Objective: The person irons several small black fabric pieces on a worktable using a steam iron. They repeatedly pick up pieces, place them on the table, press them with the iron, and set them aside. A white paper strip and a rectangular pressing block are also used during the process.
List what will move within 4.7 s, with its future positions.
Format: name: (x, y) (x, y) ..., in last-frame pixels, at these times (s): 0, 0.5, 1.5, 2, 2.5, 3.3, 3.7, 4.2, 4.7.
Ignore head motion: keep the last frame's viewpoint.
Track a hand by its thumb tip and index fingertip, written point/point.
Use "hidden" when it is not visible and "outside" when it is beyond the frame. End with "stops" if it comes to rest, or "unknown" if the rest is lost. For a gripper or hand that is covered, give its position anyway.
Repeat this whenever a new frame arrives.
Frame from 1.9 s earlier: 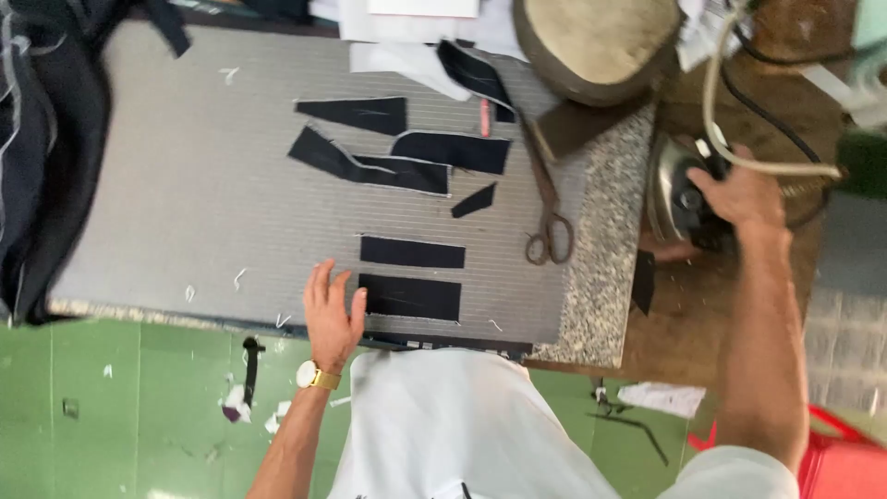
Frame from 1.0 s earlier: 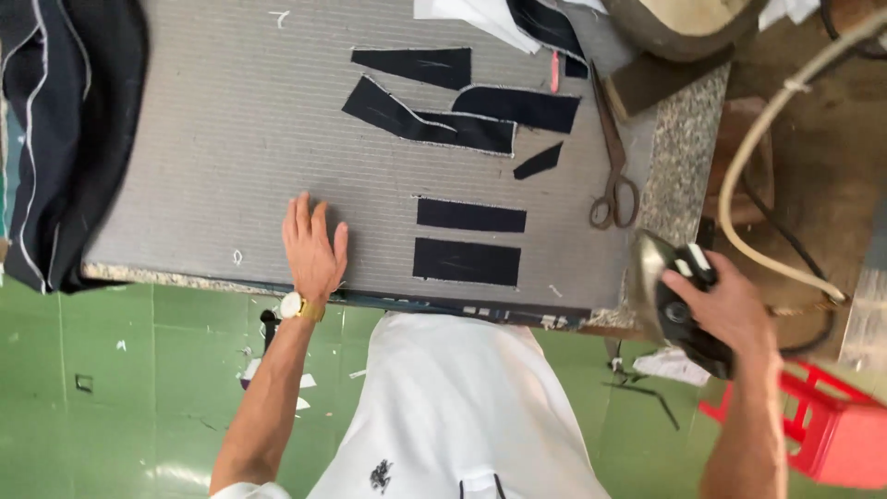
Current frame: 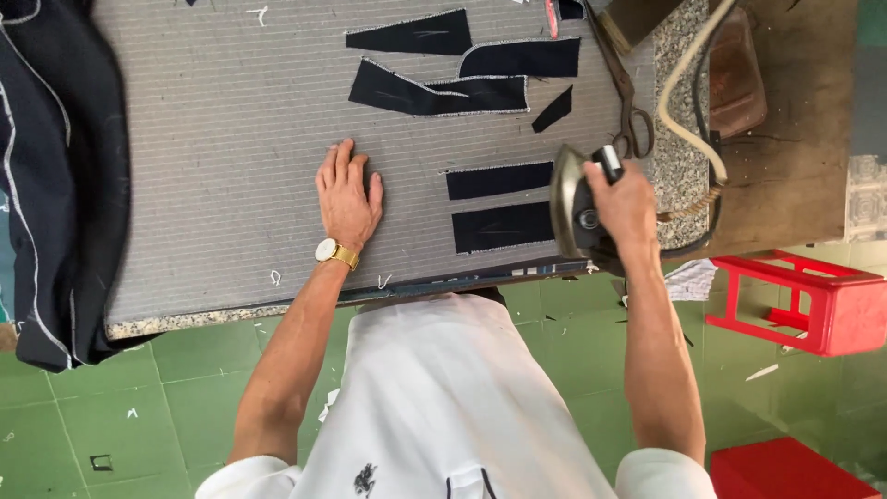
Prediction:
steam iron: (588, 208) (531, 220) (574, 205) (440, 215) (576, 197) (502, 207) (603, 206) (604, 205) (583, 205)
left hand: (376, 174)/(365, 158) (374, 177)/(364, 159) (321, 168)/(311, 154) (323, 172)/(311, 154) (324, 171)/(312, 155) (329, 164)/(320, 155) outside outside outside
right hand: (577, 173)/(601, 182) (509, 190)/(537, 199) (570, 163)/(589, 180) (399, 201)/(425, 200) (574, 155)/(594, 172) (478, 189)/(496, 190) (582, 194)/(597, 200) (591, 190)/(605, 197) (569, 202)/(580, 196)

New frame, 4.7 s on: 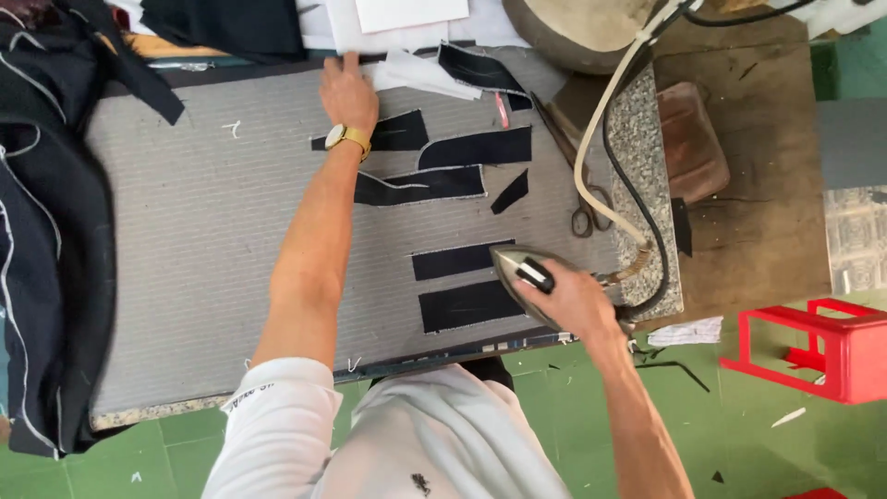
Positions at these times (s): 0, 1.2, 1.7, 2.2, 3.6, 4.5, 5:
steam iron: (535, 284) (483, 287) (420, 336) (592, 295) (606, 278) stops
white paper strip: (377, 73) (243, 254) (241, 283) (309, 321) (491, 291) (372, 270) (367, 261)
narrow black fabric strip: (460, 259) (460, 259) (460, 259) (460, 259) (460, 259) (478, 252) (484, 282)
left hand: (359, 79)/(356, 60) (249, 297)/(245, 296) (270, 324)/(261, 323) (330, 359)/(324, 355) (459, 315)/(465, 306) (447, 259)/(445, 249) (455, 301)/(458, 296)
right hand: (518, 285)/(535, 273) (450, 288)/(470, 283) (373, 373)/(400, 354) (570, 311)/(590, 311) (591, 290)/(614, 287) stops

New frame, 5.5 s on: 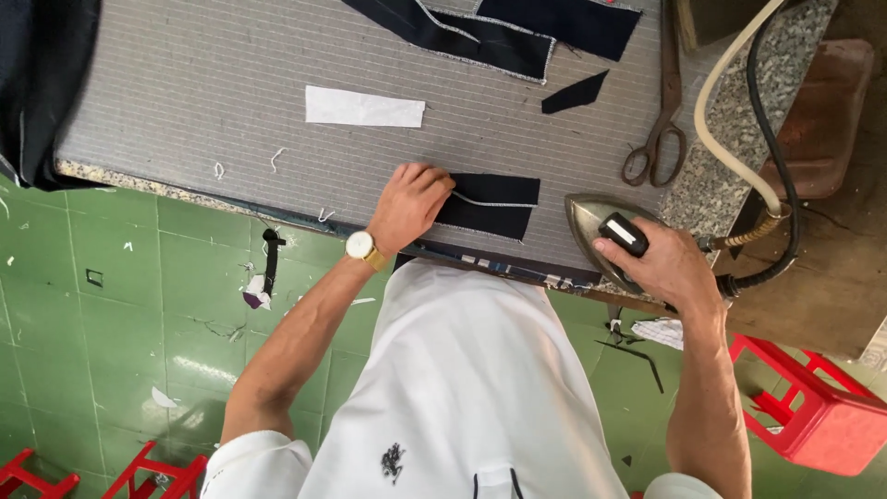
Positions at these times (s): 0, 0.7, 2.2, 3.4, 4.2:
narrow black fabric strip: (488, 189) (485, 145) (497, 154) (485, 158) (491, 161)
left hand: (449, 190)/(453, 185) (507, 198)/(506, 159) (467, 145)/(468, 117) (506, 217)/(502, 169) (423, 174)/(392, 132)

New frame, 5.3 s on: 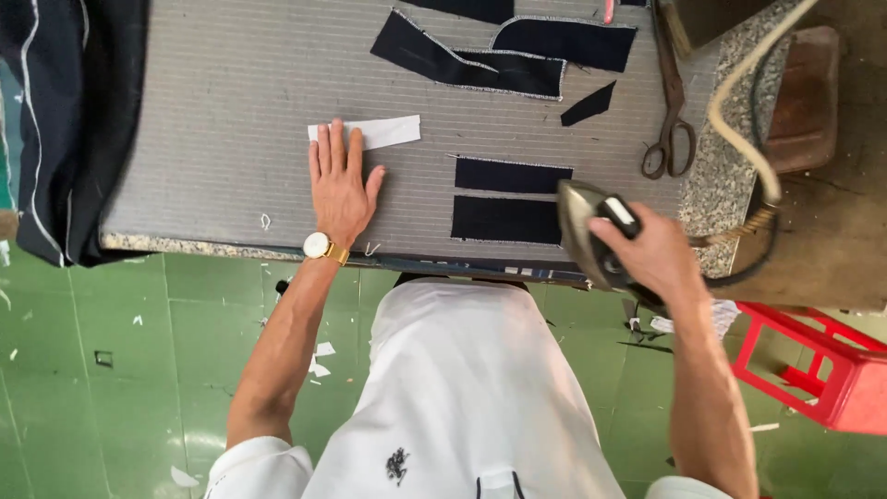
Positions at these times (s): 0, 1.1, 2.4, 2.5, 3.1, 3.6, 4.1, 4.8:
steam iron: (607, 236) (618, 226) (656, 232) stops
wide black fabric rectangle: (509, 219) (509, 219) (507, 150) (510, 136) (503, 147) (498, 145) (488, 136) (510, 215)
left hand: (385, 166)/(358, 129) (381, 165)/(361, 134) (501, 166)/(493, 165) (519, 157)/(511, 157) (522, 205)/(509, 202) (555, 182)/(539, 174) (508, 160)/(506, 152) (452, 237)/(453, 230)
right hand: (586, 231)/(610, 228) (612, 195)/(634, 209) (641, 234)/(663, 233) stops

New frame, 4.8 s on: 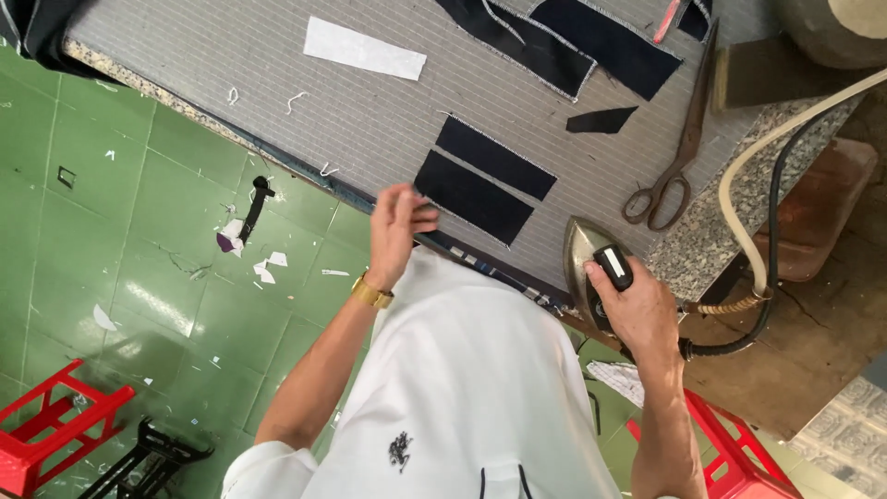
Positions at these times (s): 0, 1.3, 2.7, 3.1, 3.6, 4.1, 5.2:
wide black fabric rectangle: (474, 197) (474, 197) (476, 199) (472, 203) (397, 142) (382, 136) (389, 124)
left hand: (406, 193)/(412, 188) (416, 198)/(405, 194) (423, 202)/(427, 193) (427, 203)/(420, 205) (357, 111)/(363, 110) (348, 123)/(357, 103) (476, 203)/(485, 165)

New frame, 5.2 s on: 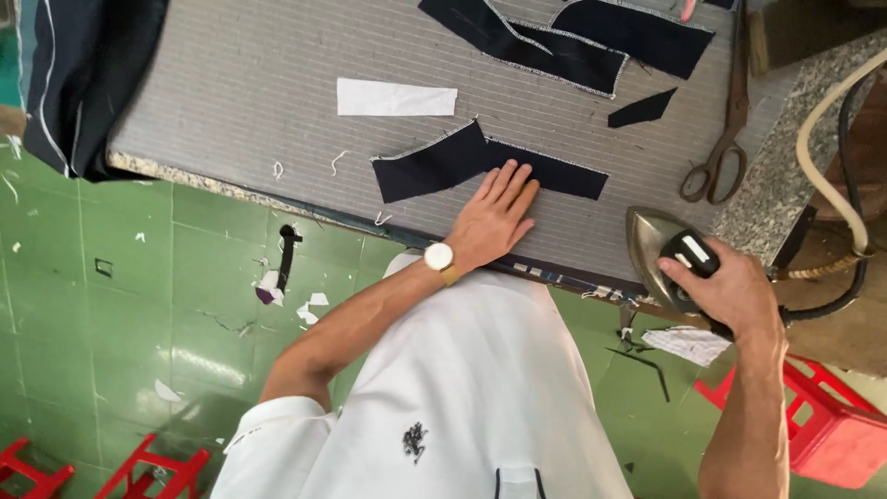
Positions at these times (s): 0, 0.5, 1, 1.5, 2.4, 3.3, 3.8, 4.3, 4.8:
narrow black fabric strip: (549, 169) (568, 187) (561, 178) (486, 188) (490, 202) (484, 216) stops
wide black fabric rectangle: (431, 164) (431, 164) (431, 164) (431, 164) (431, 164) (439, 164) (437, 162) (437, 159) (504, 142)
left hand: (536, 219)/(538, 181) (520, 191)/(521, 168) (527, 180)/(528, 174) (442, 225)/(455, 223) (461, 244)/(455, 220) (403, 179)/(389, 163) (394, 180)/(383, 170) (442, 195)/(427, 165) (560, 201)/(555, 155)

